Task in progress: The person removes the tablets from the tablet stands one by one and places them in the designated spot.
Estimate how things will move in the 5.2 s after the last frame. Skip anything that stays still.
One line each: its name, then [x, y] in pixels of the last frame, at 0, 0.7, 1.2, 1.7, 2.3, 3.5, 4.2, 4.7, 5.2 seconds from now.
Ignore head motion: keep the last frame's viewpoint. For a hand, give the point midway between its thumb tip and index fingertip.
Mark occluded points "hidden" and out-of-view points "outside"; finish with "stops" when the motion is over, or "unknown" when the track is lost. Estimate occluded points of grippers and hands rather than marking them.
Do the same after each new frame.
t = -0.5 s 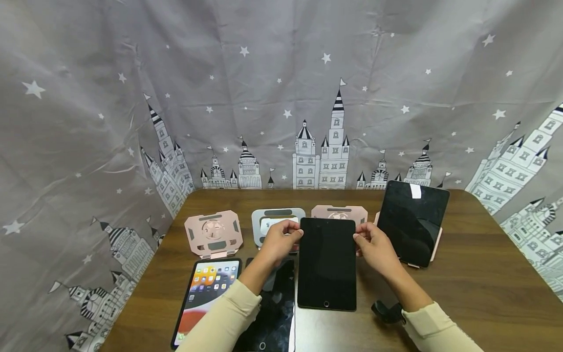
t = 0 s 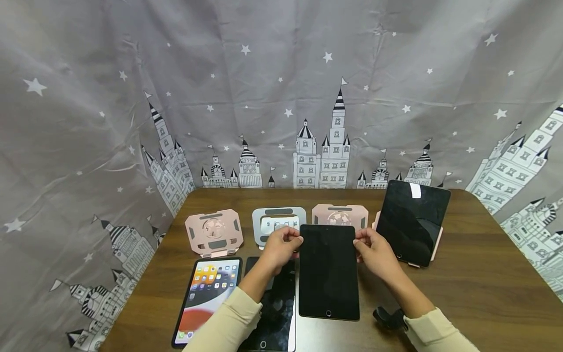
black tablet: [328, 271] [327, 281] [329, 291] [328, 298] [326, 300] [327, 301] stops
left hand: [303, 239] [302, 248] [300, 257] [299, 267] [296, 271] [300, 269] [340, 239] [365, 211] [382, 194]
right hand: [356, 240] [356, 251] [354, 259] [353, 267] [352, 271] [352, 271] [385, 255] [423, 232] [454, 215]

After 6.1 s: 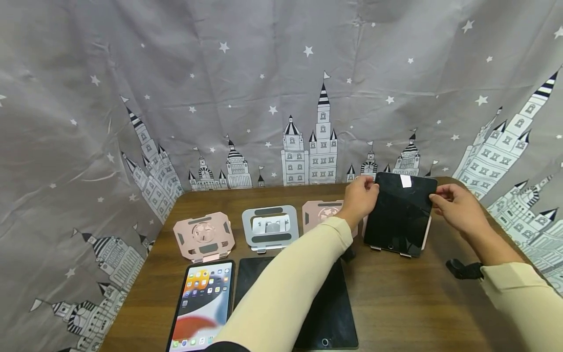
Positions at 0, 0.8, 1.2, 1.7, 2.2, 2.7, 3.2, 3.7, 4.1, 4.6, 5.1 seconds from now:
black tablet: [399, 214] [400, 216] [399, 215] [397, 214] [392, 226] [386, 245] [386, 263] [384, 279] [384, 290] [383, 296] [383, 297]
left hand: [378, 182] [377, 186] [376, 187] [373, 184] [365, 197] [357, 215] [354, 232] [350, 249] [348, 258] [346, 265] [344, 269]
right hand: [436, 194] [437, 196] [436, 195] [437, 193] [430, 203] [420, 215] [414, 229] [406, 245] [406, 257] [403, 262] [402, 267]

